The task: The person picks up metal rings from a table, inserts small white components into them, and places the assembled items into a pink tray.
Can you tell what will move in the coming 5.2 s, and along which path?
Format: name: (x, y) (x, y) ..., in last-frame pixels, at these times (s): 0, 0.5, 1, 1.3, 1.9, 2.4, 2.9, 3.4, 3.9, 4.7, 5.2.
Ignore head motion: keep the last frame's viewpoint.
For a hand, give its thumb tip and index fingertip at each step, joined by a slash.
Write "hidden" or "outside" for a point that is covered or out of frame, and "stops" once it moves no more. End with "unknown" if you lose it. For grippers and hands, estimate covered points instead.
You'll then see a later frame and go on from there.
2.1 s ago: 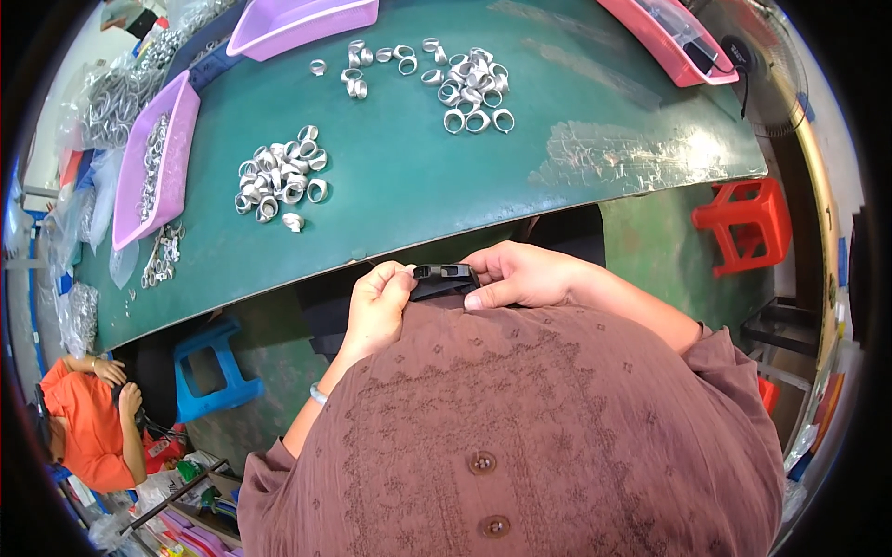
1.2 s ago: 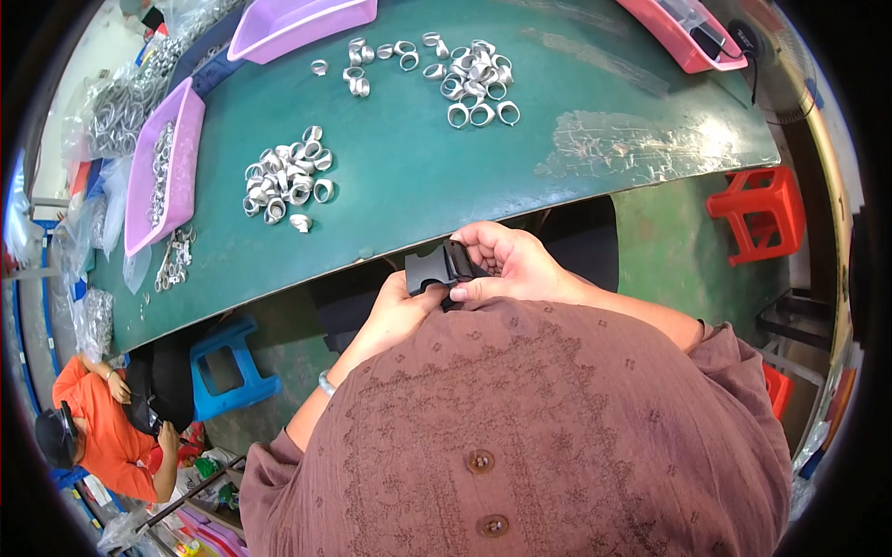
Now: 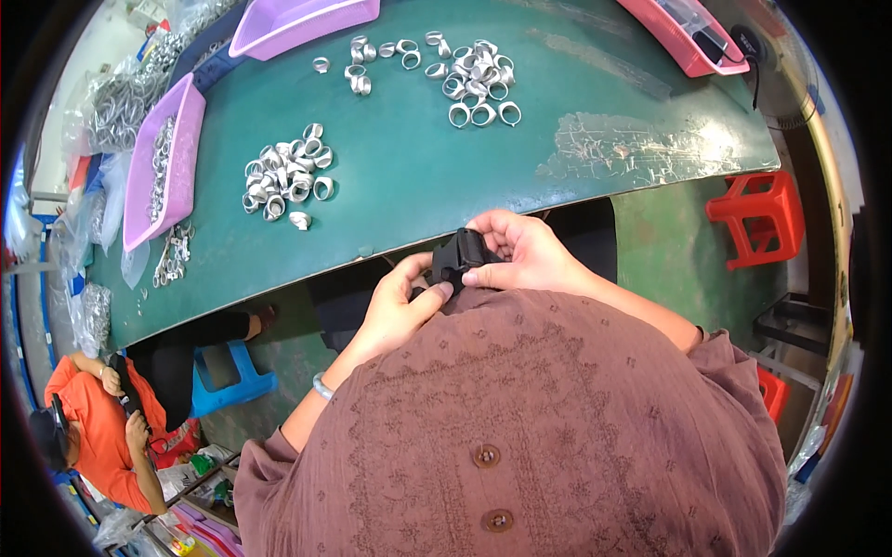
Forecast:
left hand: (447, 285)/(445, 264) (452, 286)/(445, 256) (282, 264)/(322, 255) (251, 285)/(281, 279) (293, 277)/(305, 269) (308, 330)/(345, 285) (313, 349)/(367, 312) (335, 342)/(363, 312) (346, 328)/(351, 315) (340, 327)/(359, 321) (350, 348)/(357, 345)
right hand: (469, 277)/(464, 240) (466, 293)/(452, 249) (450, 316)/(439, 283) (402, 345)/(388, 323) (365, 313)/(369, 315) (360, 278)/(362, 286) (362, 264)/(361, 272) (362, 267)/(361, 271) (368, 348)/(335, 300) (362, 311)/(342, 305) (355, 304)/(344, 295)

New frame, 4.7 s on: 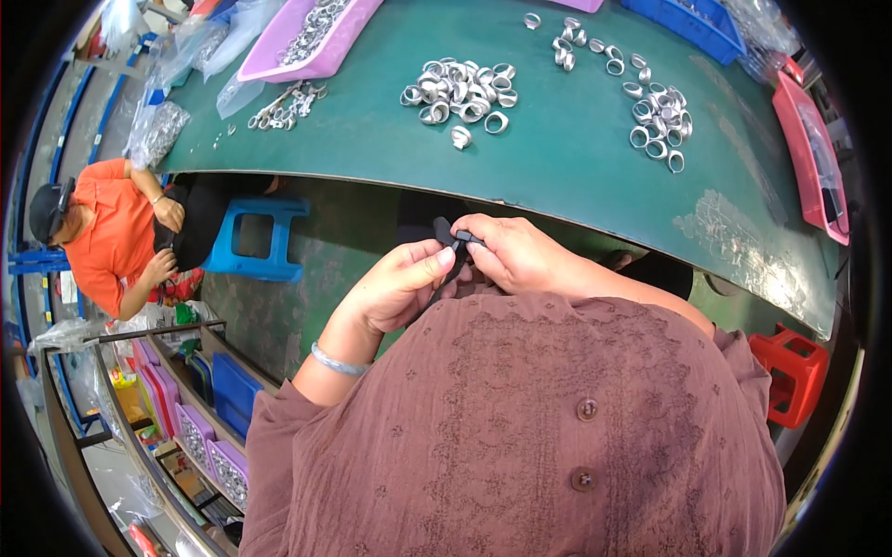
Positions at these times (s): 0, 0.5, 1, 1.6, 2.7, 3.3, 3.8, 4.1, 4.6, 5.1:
left hand: (450, 252)/(465, 257) (443, 277)/(451, 279) (453, 270)/(455, 274) (455, 239)/(475, 261) (444, 275)/(448, 294) (426, 249)/(446, 254) (434, 255)/(452, 248) (428, 256)/(444, 250) (395, 259)/(415, 267) (413, 270)/(419, 272)
right hand: (474, 250)/(457, 234) (474, 239)/(465, 226) (478, 241)/(471, 229) (481, 246)/(475, 237) (486, 243)/(490, 237) (470, 272)/(463, 240) (461, 295)/(442, 268) (466, 294)/(455, 280) (475, 278)/(471, 260) (484, 283)/(481, 267)

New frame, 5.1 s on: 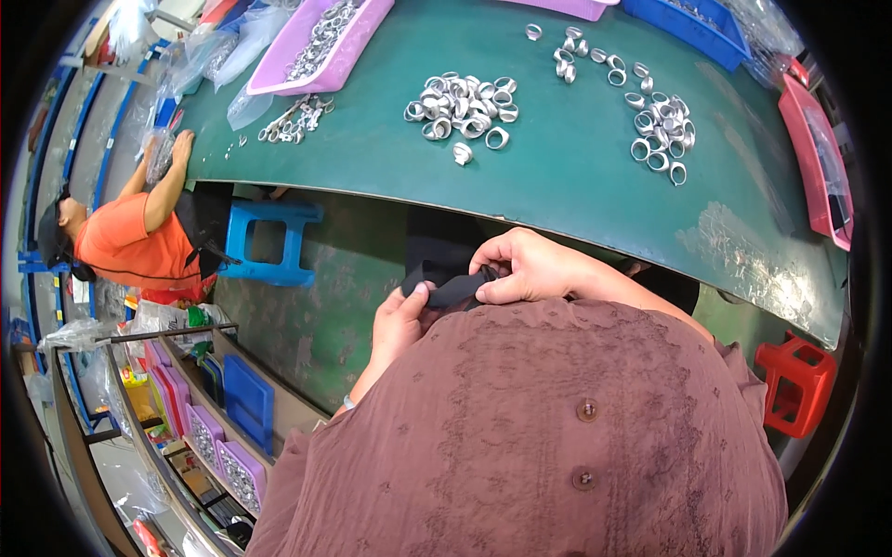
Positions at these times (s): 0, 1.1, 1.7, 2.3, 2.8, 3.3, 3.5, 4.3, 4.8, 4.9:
left hand: (417, 282)/(424, 284) (456, 288)/(448, 300) (441, 279)/(441, 289) (453, 286)/(453, 294) (461, 283)/(459, 289) (495, 277)/(491, 278) (491, 273)/(487, 277) (480, 269)/(478, 273) stops
right hand: (485, 296)/(483, 281) (486, 300)/(478, 278) (481, 294)/(460, 259) (495, 296)/(470, 261) (501, 295)/(477, 262) (499, 258)/(487, 231) (518, 270)/(545, 274) (594, 258)/(617, 261) (594, 298)/(592, 287) (605, 309)/(604, 294)

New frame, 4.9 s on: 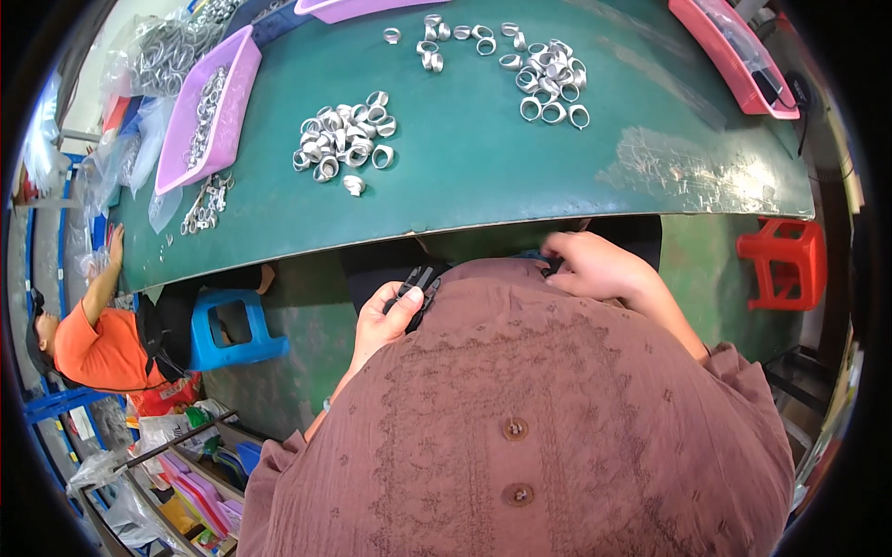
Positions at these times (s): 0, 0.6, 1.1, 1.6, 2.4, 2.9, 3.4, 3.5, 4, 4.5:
left hand: (418, 288)/(419, 292) (385, 285)/(389, 283) (429, 283)/(440, 289) (419, 257)/(441, 264) (446, 279)/(464, 289) (442, 277)/(465, 284) (445, 274)/(464, 289) (447, 272)/(466, 289) (444, 281)/(441, 281) (404, 369)/(416, 335)
right hand: (558, 279)/(553, 264) (588, 257)/(569, 240) (501, 261)/(487, 248) (498, 260)/(487, 252) (511, 277)/(491, 251) (508, 283)/(481, 259) (503, 290)/(474, 263) (500, 294)/(469, 262) (492, 319)/(455, 281) (617, 318)/(603, 310)

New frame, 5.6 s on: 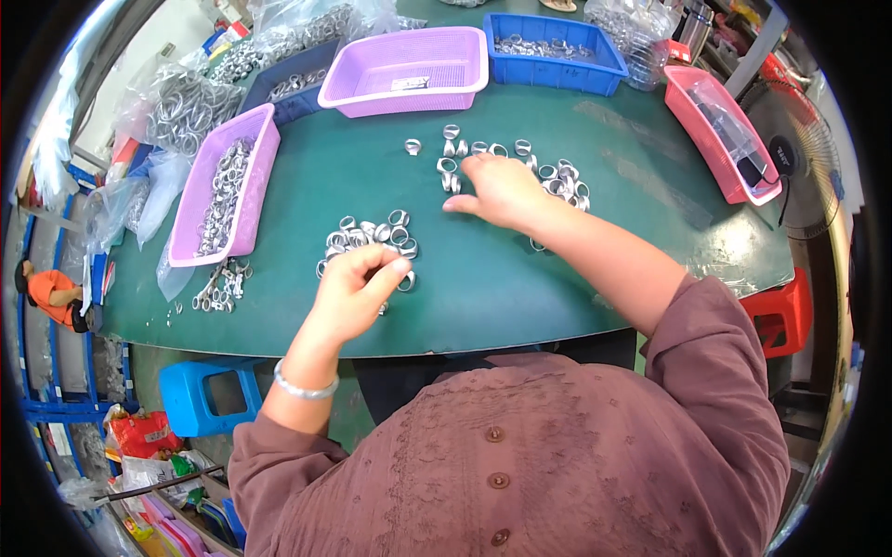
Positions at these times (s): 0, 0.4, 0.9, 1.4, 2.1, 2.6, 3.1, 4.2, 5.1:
silver metal ring: (456, 184) (473, 217) (488, 236) (488, 245) (445, 253) (423, 267) hidden (448, 276) (440, 289)
silver metal ring: (446, 182) (446, 182) (446, 182) (446, 182) (446, 182) (465, 201) (486, 223) (484, 251) (443, 282)
left hand: (403, 268)/(403, 276) (460, 228)/(462, 221) (495, 251)/(487, 221) (494, 258)/(486, 229) (450, 258)/(454, 242) (452, 252)/(450, 239) (485, 258)/(464, 234) (482, 264)/(473, 239) (435, 253)/(448, 259)
right hand: (460, 203)/(473, 178) (487, 234)/(479, 206) (507, 250)/(499, 225) (509, 247)/(497, 232) (464, 199)/(474, 180) (468, 211)/(456, 202) (499, 211)/(481, 219) (492, 265)/(485, 216) (453, 175)/(455, 169)

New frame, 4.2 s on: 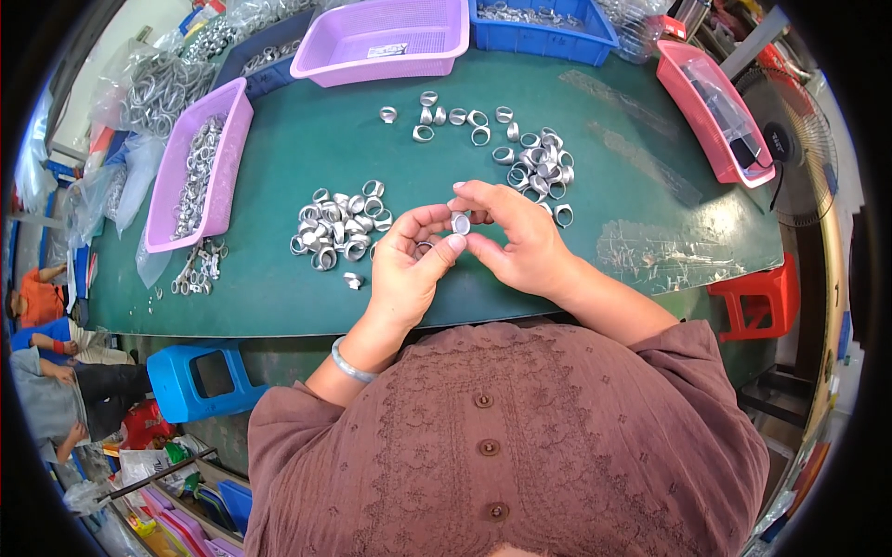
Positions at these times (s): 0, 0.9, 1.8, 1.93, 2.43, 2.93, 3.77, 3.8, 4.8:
silver metal ring: (422, 251) (416, 264) (407, 254) (391, 254) hidden hidden hidden hidden hidden
silver metal ring: (460, 223) (418, 255) (411, 257) (399, 258) hidden hidden hidden hidden hidden
silver metal ring: (422, 134) (426, 137) (414, 221) (403, 230) hidden hidden hidden hidden hidden
silver metal ring: (425, 116) (425, 116) (425, 116) (425, 116) (435, 117) (439, 134) (415, 214) (415, 214) (409, 235)
left hand: (458, 236)/(450, 210) (410, 226)/(424, 232) (391, 214)/(420, 201) (381, 220)/(404, 207) (387, 217)/(385, 209) (404, 219)/(398, 211) (413, 209)/(417, 194) (414, 210)/(417, 194) (406, 247)/(399, 214)
right hand: (469, 237)/(461, 187) (429, 143)/(431, 138) (469, 215)/(458, 181) (466, 185)/(459, 161) (439, 120)/(431, 109) (443, 135)/(444, 127) (439, 217)/(427, 202) (439, 217)/(425, 197) (436, 241)/(416, 217)

